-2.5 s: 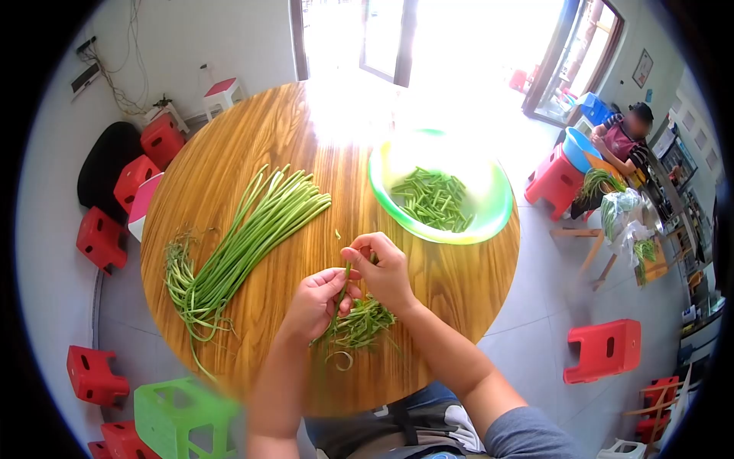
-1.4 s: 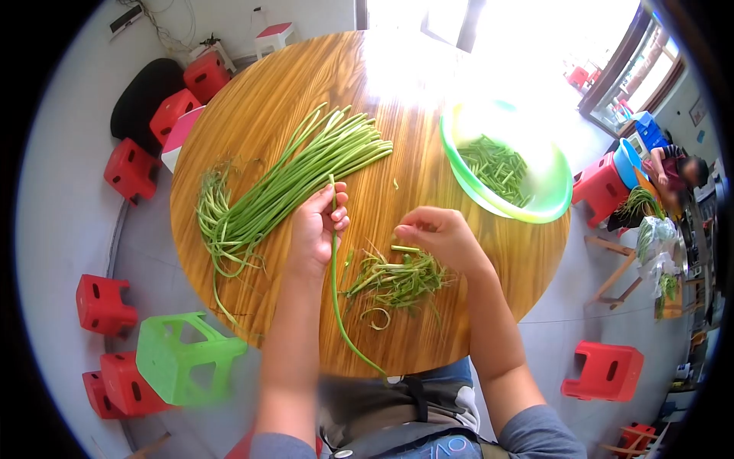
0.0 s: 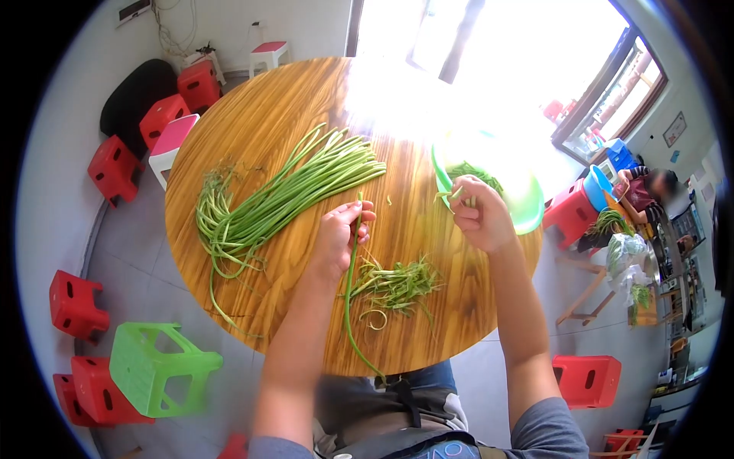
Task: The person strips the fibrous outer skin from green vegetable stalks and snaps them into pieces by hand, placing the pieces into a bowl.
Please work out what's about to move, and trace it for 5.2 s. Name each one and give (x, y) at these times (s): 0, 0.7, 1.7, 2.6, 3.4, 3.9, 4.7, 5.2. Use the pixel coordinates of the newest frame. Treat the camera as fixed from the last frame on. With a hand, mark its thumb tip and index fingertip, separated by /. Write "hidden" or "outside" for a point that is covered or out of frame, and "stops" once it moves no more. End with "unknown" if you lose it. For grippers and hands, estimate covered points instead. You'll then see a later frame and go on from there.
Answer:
long green garlic scape: (347, 298) (347, 298) (347, 294) (371, 287) (372, 301) (365, 298) (357, 278) (365, 295)
left hand: (356, 202)/(367, 205) (359, 204)/(371, 207) (358, 204)/(369, 205) (408, 230)/(414, 239) (389, 223)/(395, 234) (380, 205)/(394, 216) (348, 200)/(359, 206) (397, 220)/(407, 235)
right hand: (464, 182)/(459, 187) (492, 164)/(488, 162) (398, 202)/(401, 198) (429, 197)/(414, 205) (401, 224)/(402, 213) (422, 203)/(415, 202) (393, 252)/(388, 244) (408, 214)/(401, 215)

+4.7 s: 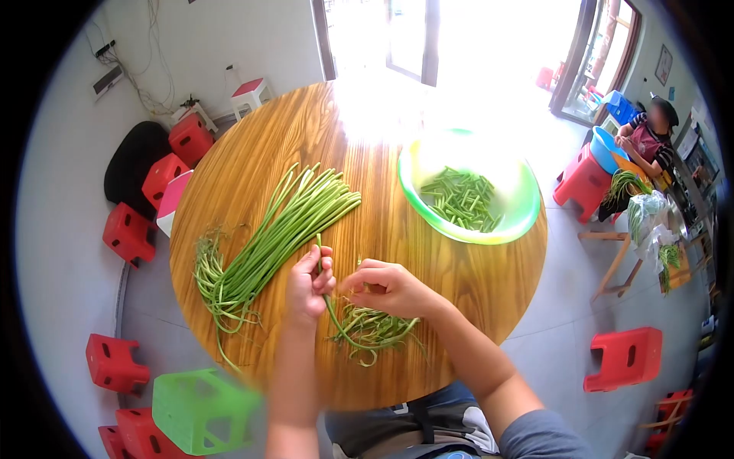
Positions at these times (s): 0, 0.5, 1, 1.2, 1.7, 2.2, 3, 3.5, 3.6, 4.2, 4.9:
long green garlic scape: (337, 321) (339, 340) (340, 338) (344, 333) (341, 338) (327, 334) (357, 323) (315, 327) (317, 325) (326, 328) (320, 334)
left hand: (314, 247)/(326, 251) (360, 261)/(375, 274) (366, 270)/(377, 278) (372, 270)/(384, 276) (359, 266)/(364, 275) (322, 248)/(339, 253) (332, 250)/(345, 254) (308, 245)/(324, 256) (310, 246)/(327, 258) (325, 250)/(341, 264) (321, 248)/(338, 262)
right hand: (354, 299)/(349, 291) (368, 254)/(364, 255) (376, 244)/(375, 245) (381, 240)/(378, 241) (358, 274)/(358, 269) (404, 226)/(392, 230) (353, 274)/(360, 269) (357, 313)/(359, 305) (357, 305)/(362, 301) (367, 268)/(377, 270) (371, 279)/(371, 277)

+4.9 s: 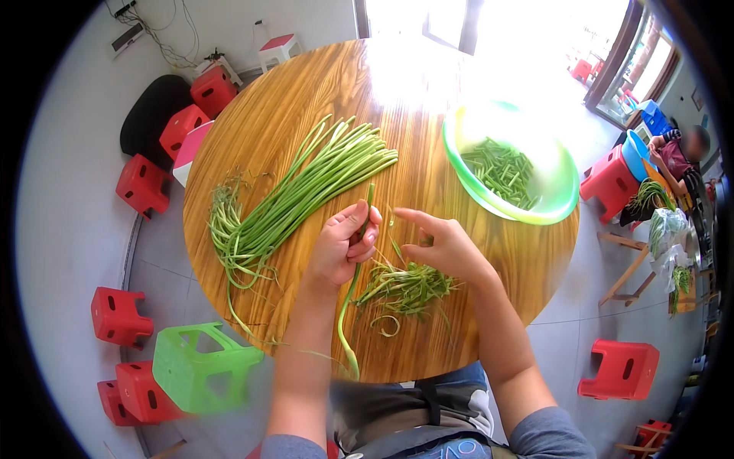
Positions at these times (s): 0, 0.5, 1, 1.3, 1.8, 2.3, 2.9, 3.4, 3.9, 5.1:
long green garlic scape: (346, 298) (361, 302) (362, 303) (364, 306) (381, 288) (395, 308) (332, 300) (380, 281) (373, 257) (403, 237)
left hand: (358, 203)/(375, 220) (373, 207)/(385, 226) (379, 209)/(389, 232) (381, 211)/(395, 229) (406, 231)/(414, 243) (397, 227)/(401, 245) (371, 217)/(375, 230) (400, 220)/(405, 236) (361, 203)/(375, 214) (394, 221)/(411, 232)
right hand: (407, 243)/(408, 240) (419, 228)/(408, 218) (425, 226)/(411, 218) (425, 210)/(420, 206) (426, 202)/(420, 206) (402, 232)/(402, 223) (441, 193)/(434, 206) (409, 218)/(417, 214) (393, 248)/(400, 239) (426, 202)/(413, 214)

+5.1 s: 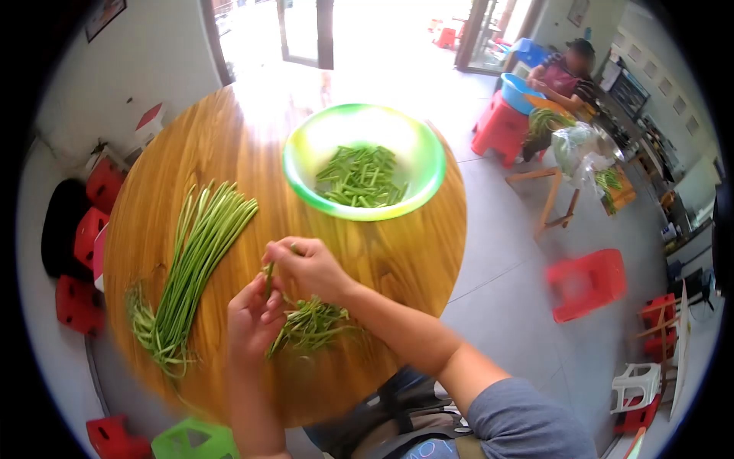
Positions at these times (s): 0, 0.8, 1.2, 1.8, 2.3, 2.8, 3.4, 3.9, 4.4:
long green garlic scape: (267, 287) (266, 308) (251, 292) (259, 297) (286, 306) (242, 331) (246, 296) (277, 305) (269, 312)
left hand: (257, 275)/(274, 279) (266, 283)/(277, 290) (245, 278)/(259, 281) (248, 276)/(267, 280) (271, 280)/(287, 278) (197, 276)/(202, 270) (237, 282)/(257, 281) (268, 282)/(282, 286) (260, 278)/(274, 281)
right hand: (270, 248)/(268, 262) (265, 290)/(260, 284) (270, 264)/(273, 259) (268, 259)/(271, 260) (277, 265)/(275, 256) (295, 291)/(300, 287) (271, 237)/(281, 222) (277, 240)/(272, 251) (262, 282)/(256, 276)

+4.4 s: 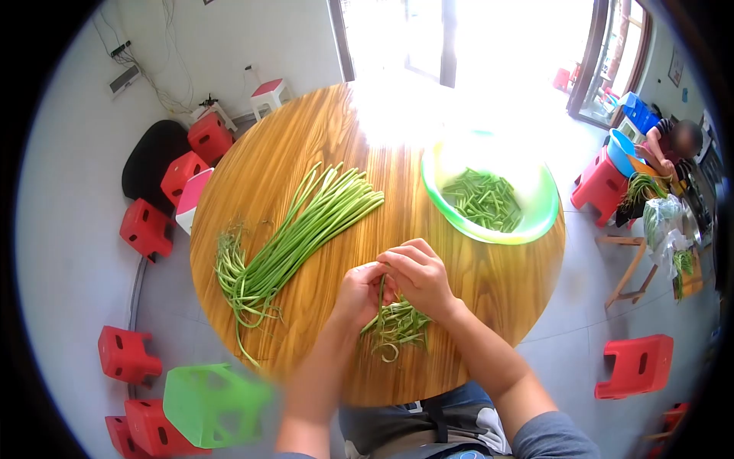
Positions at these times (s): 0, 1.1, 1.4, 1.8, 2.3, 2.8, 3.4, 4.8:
long green garlic scape: (381, 294) (392, 284) (395, 279) (367, 264) (381, 264) (388, 275) (373, 267) (352, 258)
left hand: (380, 262)/(392, 269) (394, 266)/(409, 276) (396, 270)/(408, 280) (362, 249)/(376, 253) (375, 259)/(392, 269) (388, 266)/(395, 278) (366, 261)/(378, 271) (344, 247)/(355, 243)
right hand: (388, 265)/(386, 258) (408, 237)/(405, 240) (409, 238)/(407, 243) (391, 264)/(391, 261) (404, 242)/(395, 259) (403, 243)/(400, 247) (395, 250)/(398, 248) (413, 268)/(415, 270)

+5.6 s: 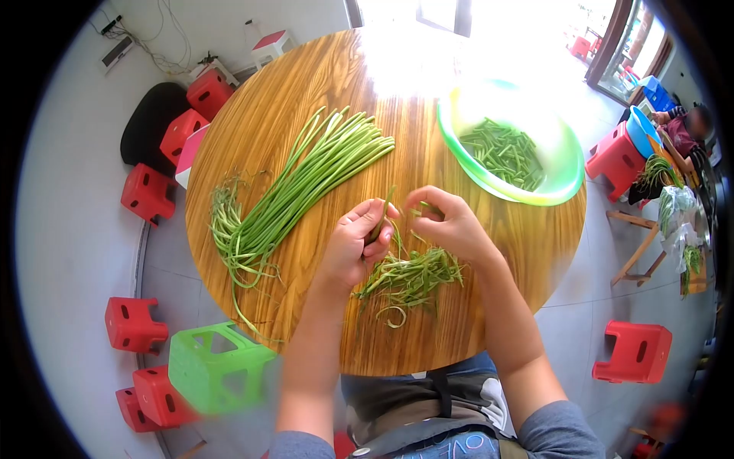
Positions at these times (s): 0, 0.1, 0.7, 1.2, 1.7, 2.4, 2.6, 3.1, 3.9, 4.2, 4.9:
long green garlic scape: (380, 221) (381, 221) (404, 220) (391, 230) (397, 206) (374, 198) (370, 193) hidden hidden hidden hidden
left hand: (376, 201)/(391, 214) (376, 203)/(391, 215) (402, 220)/(413, 231) (390, 213)/(395, 230) (388, 210)/(402, 220) (365, 200)/(369, 200) (366, 196)/(360, 191) (330, 394)/(357, 393) (336, 369)/(344, 376) (336, 368)/(344, 376) (332, 408)/(341, 416)
right hand: (410, 219)/(408, 215) (408, 215)/(404, 214) (416, 197)/(414, 200) (403, 227)/(398, 210) (420, 196)/(403, 199) (414, 204)/(402, 202) (487, 152)/(473, 156) (508, 245)/(509, 240) (497, 254)/(497, 249) stops

